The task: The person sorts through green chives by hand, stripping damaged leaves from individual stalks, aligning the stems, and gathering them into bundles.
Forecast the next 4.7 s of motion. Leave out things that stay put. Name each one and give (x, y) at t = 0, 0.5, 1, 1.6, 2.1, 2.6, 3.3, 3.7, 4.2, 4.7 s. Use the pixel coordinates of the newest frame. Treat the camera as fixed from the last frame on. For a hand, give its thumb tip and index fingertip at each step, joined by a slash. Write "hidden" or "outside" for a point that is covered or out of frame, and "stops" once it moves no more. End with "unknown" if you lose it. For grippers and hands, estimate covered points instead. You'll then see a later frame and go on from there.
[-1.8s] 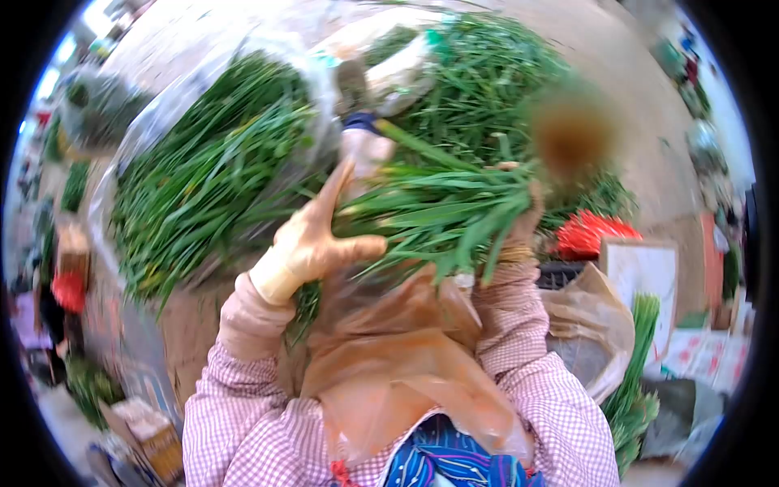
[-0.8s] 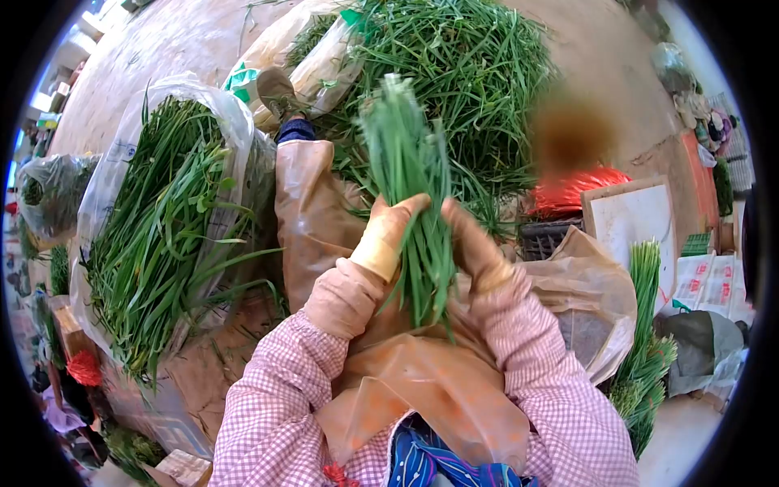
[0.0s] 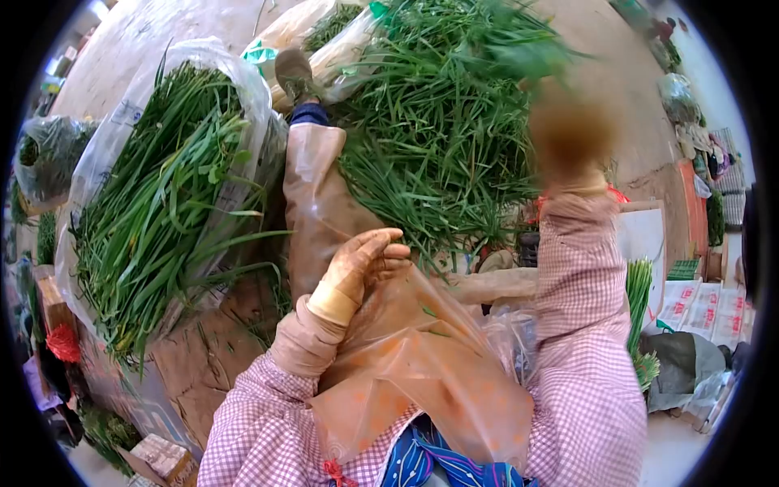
bunch of green chive leaves: (505, 51) (455, 149) hidden hidden hidden hidden hidden hidden hidden hidden
handful of loose chive leaves: hidden hidden (410, 177) (421, 133) (467, 41) (417, 13) hidden hidden hidden hidden
bunch of long chive stalks: hidden hidden hidden hidden hidden (111, 154) (174, 111) (148, 118) (179, 150) (185, 164)
left hand: (381, 234)/(396, 234) (375, 240)/(392, 234) (346, 243)/(361, 227) (344, 245)/(361, 222) (313, 309)/(321, 263) (114, 201)/(103, 171) (173, 150)/(155, 118) (136, 148)/(130, 132) (179, 177)/(174, 169) (185, 219)/(166, 166)
right hand: (544, 83)/(527, 89) (546, 69)/(526, 68) (378, 228)/(369, 190) (461, 99)/(454, 101) (596, 62)/(575, 40) (436, 139)/(424, 124) (390, 255)/(387, 251) (389, 258)/(388, 251) (386, 262)/(380, 256) (384, 262)/(383, 256)

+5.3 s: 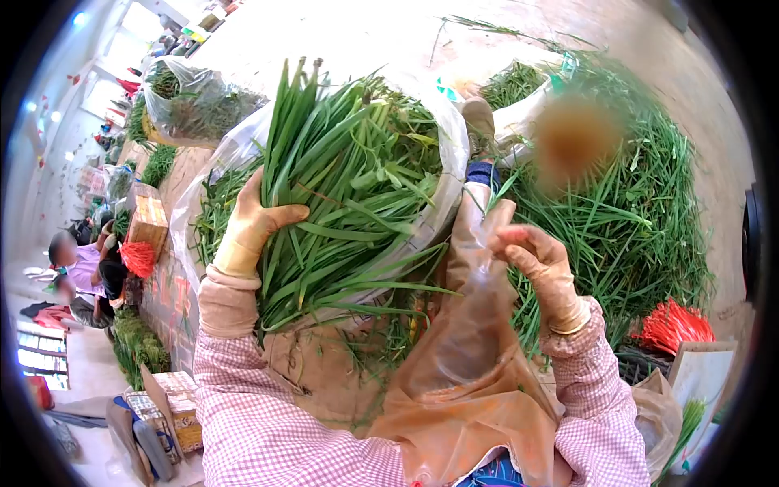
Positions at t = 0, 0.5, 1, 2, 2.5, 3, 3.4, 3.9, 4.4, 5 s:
bunch of long chive stalks: (298, 164) (352, 196) (360, 191) (353, 202) (476, 258) (541, 327) (553, 360) (578, 346) (603, 342) (572, 339)
left hand: (304, 213)/(291, 168) (339, 260)/(314, 179) (395, 217)/(375, 109) (373, 185)/(372, 152) (401, 316)/(404, 241) (373, 326)/(371, 302) (483, 302)/(514, 267) (515, 311)/(504, 317) (476, 328)/(476, 335) (478, 332)/(478, 343)
right hand: (508, 251)/(501, 232) (408, 154)/(403, 135) (410, 172)/(408, 144) (385, 212)/(423, 137) (610, 216)/(595, 224) (640, 280)/(629, 275) (656, 299)/(651, 298) (674, 302)/(671, 295) (667, 297)/(664, 298) (582, 299)/(579, 297)

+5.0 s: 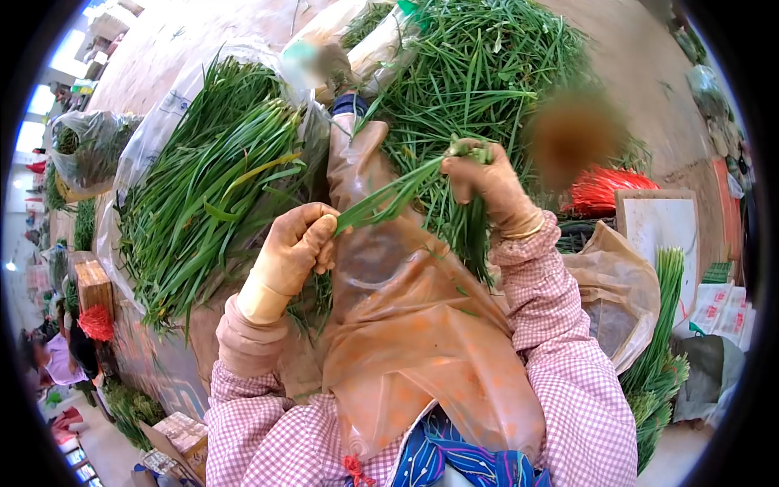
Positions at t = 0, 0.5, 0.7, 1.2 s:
bunch of long chive stalks: (448, 195) (457, 200) (498, 194) (501, 206)
left hand: (332, 214)/(343, 229) (378, 206)/(383, 221) (349, 212)/(356, 222) (423, 167)/(421, 123)
right hand: (444, 156)/(444, 157) (460, 147)/(457, 147) (548, 126)/(541, 132) (515, 128)/(513, 130)

